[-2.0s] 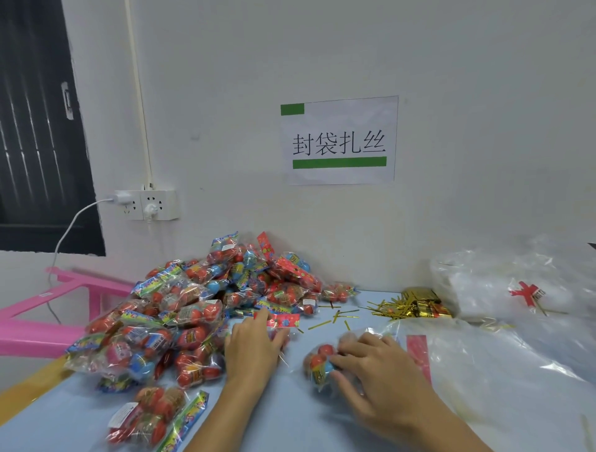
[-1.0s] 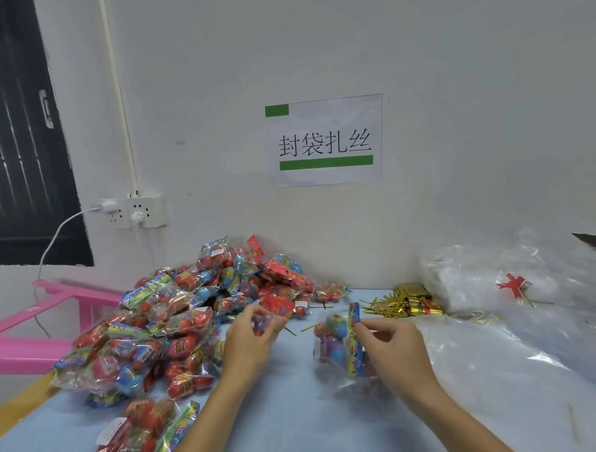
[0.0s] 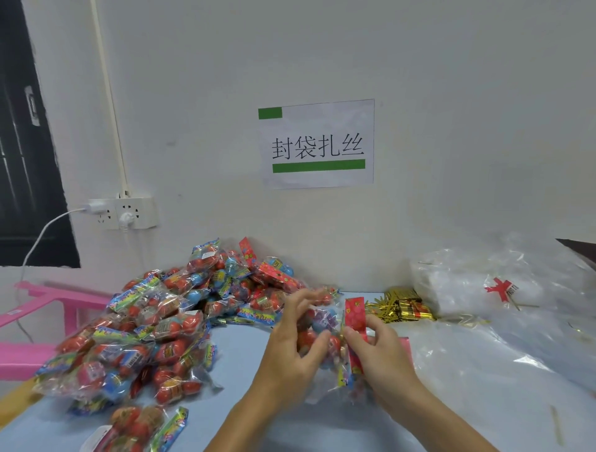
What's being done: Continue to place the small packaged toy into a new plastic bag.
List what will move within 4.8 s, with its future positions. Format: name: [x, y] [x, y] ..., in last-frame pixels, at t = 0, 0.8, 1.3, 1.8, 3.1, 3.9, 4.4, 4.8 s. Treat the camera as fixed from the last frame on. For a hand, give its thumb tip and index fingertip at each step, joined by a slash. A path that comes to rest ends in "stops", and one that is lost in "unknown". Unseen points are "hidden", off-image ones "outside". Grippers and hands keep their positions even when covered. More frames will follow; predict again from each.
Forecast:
toy egg packet with red header: [328, 331] [322, 335] [343, 342] [366, 325] [405, 330] [388, 368] [377, 345] [361, 357]
toy egg packet with blue header: [333, 356] [313, 351] [317, 319] [341, 310] [377, 317] [349, 364] [349, 346] [333, 357]
clear plastic bag holding toy packets: [345, 390] [345, 390] [345, 390] [345, 390] [335, 399] [306, 377] [306, 372] [298, 374]
left hand: [329, 331]/[323, 293] [307, 318]/[315, 321] [329, 316]/[317, 294] [309, 309]/[321, 293] [336, 345]/[331, 320] [301, 336]/[289, 321] [309, 358]/[309, 328] [302, 323]/[306, 327]
right hand: [342, 325]/[336, 321] [334, 335]/[341, 322] [328, 325]/[322, 313] [353, 307]/[352, 304] [392, 312]/[387, 305] [384, 376]/[352, 331] [359, 350]/[360, 314] [349, 376]/[349, 328]

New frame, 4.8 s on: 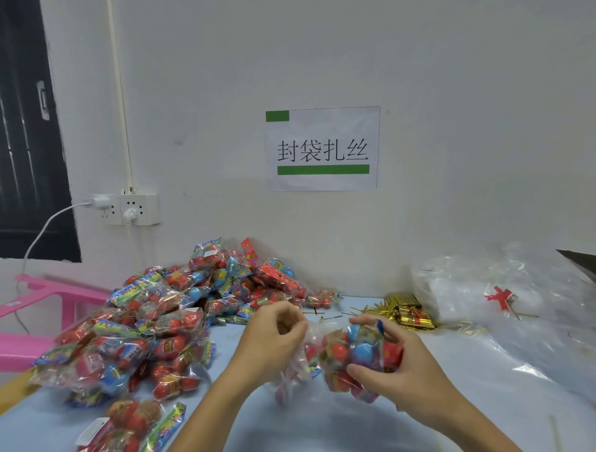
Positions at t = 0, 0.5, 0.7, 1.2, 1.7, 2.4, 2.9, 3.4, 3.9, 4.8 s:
toy egg packet with red header: [361, 357] [345, 359] [343, 354] [357, 348] [354, 358] [354, 352] [347, 348] [340, 343] [352, 343] [354, 342]
toy egg packet with blue header: [333, 356] [328, 356] hidden hidden hidden hidden hidden [316, 347] [328, 345] [330, 337]
clear plastic bag holding toy packets: [300, 368] [309, 383] [313, 380] [328, 360] [295, 347] [298, 349] [302, 346] [322, 357] [334, 355] [347, 359]
left hand: [302, 322]/[306, 326] [329, 321]/[332, 325] [332, 321]/[336, 323] [339, 320]/[348, 317] [349, 324]/[355, 322] [365, 343]/[375, 346] [391, 361]/[397, 359] [271, 306]/[252, 299] [283, 320]/[295, 328] [315, 313]/[304, 286]
right hand: [349, 375]/[349, 328] [326, 370]/[327, 318] [319, 369]/[327, 324] [335, 332]/[341, 335] [333, 339]/[323, 351] [335, 351]/[327, 354] unknown

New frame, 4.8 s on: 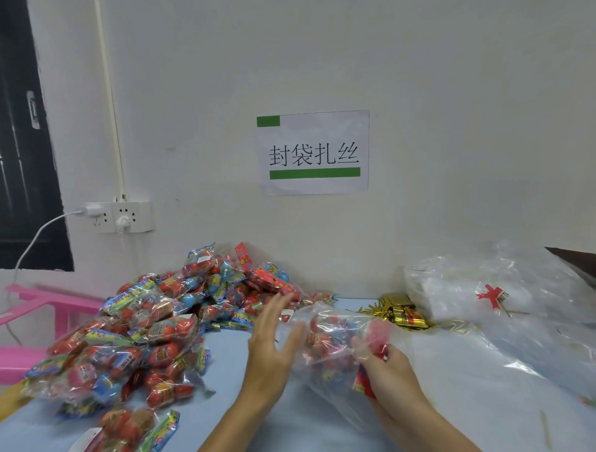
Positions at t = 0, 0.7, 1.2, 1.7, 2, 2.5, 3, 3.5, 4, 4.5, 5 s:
toy egg packet with red header: [346, 345] [353, 345] [349, 347] [344, 350] [344, 353] [349, 351] [351, 355] [320, 346] [321, 337] [321, 347] [314, 351]
toy egg packet with blue header: [323, 340] hidden hidden [317, 346] [316, 350] [321, 341] [329, 342] [303, 350] [311, 354] [321, 358] [331, 363]
clear plastic bag holding toy packets: [337, 362] [341, 373] [347, 361] [348, 367] [349, 367] [354, 365] [357, 371] [323, 346] [335, 336] [333, 340] [331, 335]
left hand: [307, 317]/[296, 290] [359, 343]/[370, 335] [401, 377]/[405, 370] [290, 319]/[285, 325] [299, 319]/[314, 325] [293, 320]/[308, 316] [329, 333]/[333, 324] [286, 322]/[299, 326] [302, 324]/[322, 341] [308, 319]/[315, 314] [280, 296]/[289, 297]
right hand: [347, 338]/[345, 347] [343, 362]/[342, 356] unknown

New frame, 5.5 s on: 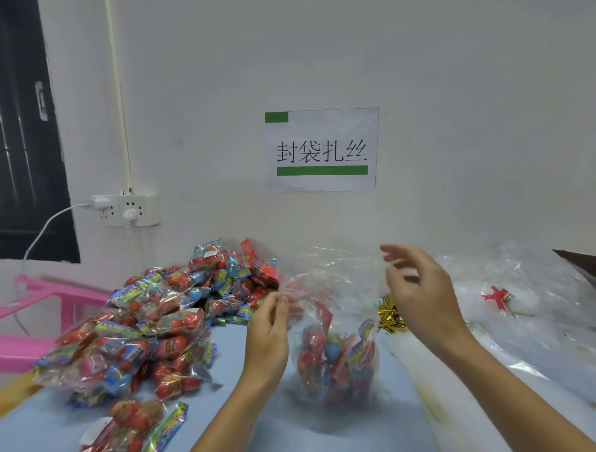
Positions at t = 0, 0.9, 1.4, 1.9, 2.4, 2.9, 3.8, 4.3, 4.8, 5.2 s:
toy egg packet with red header: [317, 354] [301, 353] [301, 353] [301, 353] [301, 353] [301, 353] [299, 368] [290, 376] [306, 373] [310, 368]
clear plastic bag holding toy packets: [335, 336] [325, 349] [324, 348] [329, 357] [333, 357] [333, 357] [330, 369] [328, 373] [340, 372] [346, 369]
left hand: [283, 296]/[301, 303] [284, 301]/[265, 261] [289, 305]/[299, 306] [294, 305]/[309, 309] [289, 302]/[303, 306] [289, 302]/[302, 307] [282, 302]/[296, 304] [276, 296]/[282, 280] [294, 317]/[302, 336] [298, 322]/[309, 338]
right hand: [391, 267]/[378, 246] [329, 281]/[325, 294] [336, 288]/[339, 312] [345, 350]/[337, 344] [343, 287]/[337, 305] [323, 299]/[318, 295] [327, 318]/[328, 323] [317, 325]/[313, 322] [345, 325]/[353, 330] [348, 334]/[365, 332]

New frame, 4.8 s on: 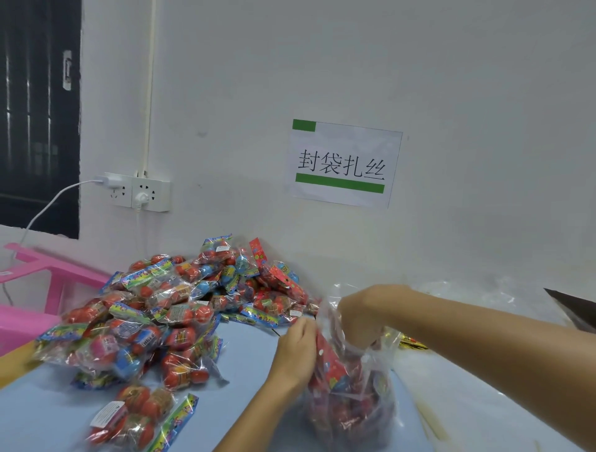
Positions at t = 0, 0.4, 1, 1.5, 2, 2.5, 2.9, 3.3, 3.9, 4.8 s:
toy egg packet with red header: [331, 377] [331, 373] [331, 377] [329, 376] [334, 377] [332, 373] [333, 374] [339, 368] [340, 371] [345, 370]
clear plastic bag holding toy packets: [352, 380] [356, 379] [354, 381] [351, 382] [355, 381] [352, 373] [352, 369] [359, 373] stops
left hand: [309, 322]/[317, 341] [311, 327]/[322, 344] [315, 324]/[327, 342] [317, 328]/[328, 339] stops
right hand: [360, 335]/[368, 341] [361, 345]/[378, 345] [339, 337]/[345, 342] [347, 347]/[357, 348] [354, 350]/[366, 349] [354, 321]/[363, 326] [368, 316]/[373, 330] [381, 338]/[386, 342] [378, 340]/[376, 339] [375, 346]/[364, 338]

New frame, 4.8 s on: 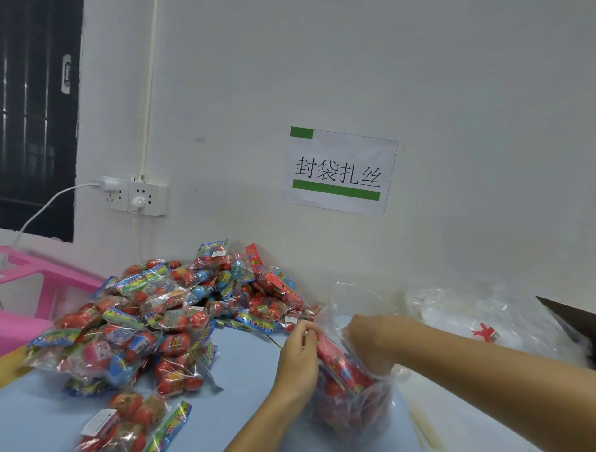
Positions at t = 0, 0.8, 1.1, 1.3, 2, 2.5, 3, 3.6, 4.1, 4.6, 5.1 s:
toy egg packet with red header: [340, 377] [328, 372] [325, 373] [329, 373] [328, 366] [329, 365] [332, 362] [326, 370] [332, 374] [331, 331] [336, 341]
clear plastic bag holding toy packets: [354, 377] [342, 367] [342, 366] [346, 363] [335, 362] [337, 357] [344, 355] [339, 366] [345, 363] [344, 321] [350, 324]
left hand: [310, 329]/[322, 342] [296, 319]/[307, 325] [283, 363]/[299, 349] [321, 425]/[322, 343] [335, 388]/[322, 385] [330, 375]/[326, 343] [358, 362]/[328, 305] [317, 323]/[321, 314] [340, 321]/[342, 302] [351, 274]/[337, 269] [362, 263]/[335, 254]
right hand: [370, 354]/[359, 345] [360, 260]/[334, 264] [423, 335]/[399, 314] [392, 396]/[358, 370] [372, 397]/[369, 403] [370, 379]/[361, 366] [368, 368]/[374, 346] [356, 374]/[358, 372] [344, 327]/[348, 315] [357, 270]/[364, 281] [368, 260]/[369, 267]

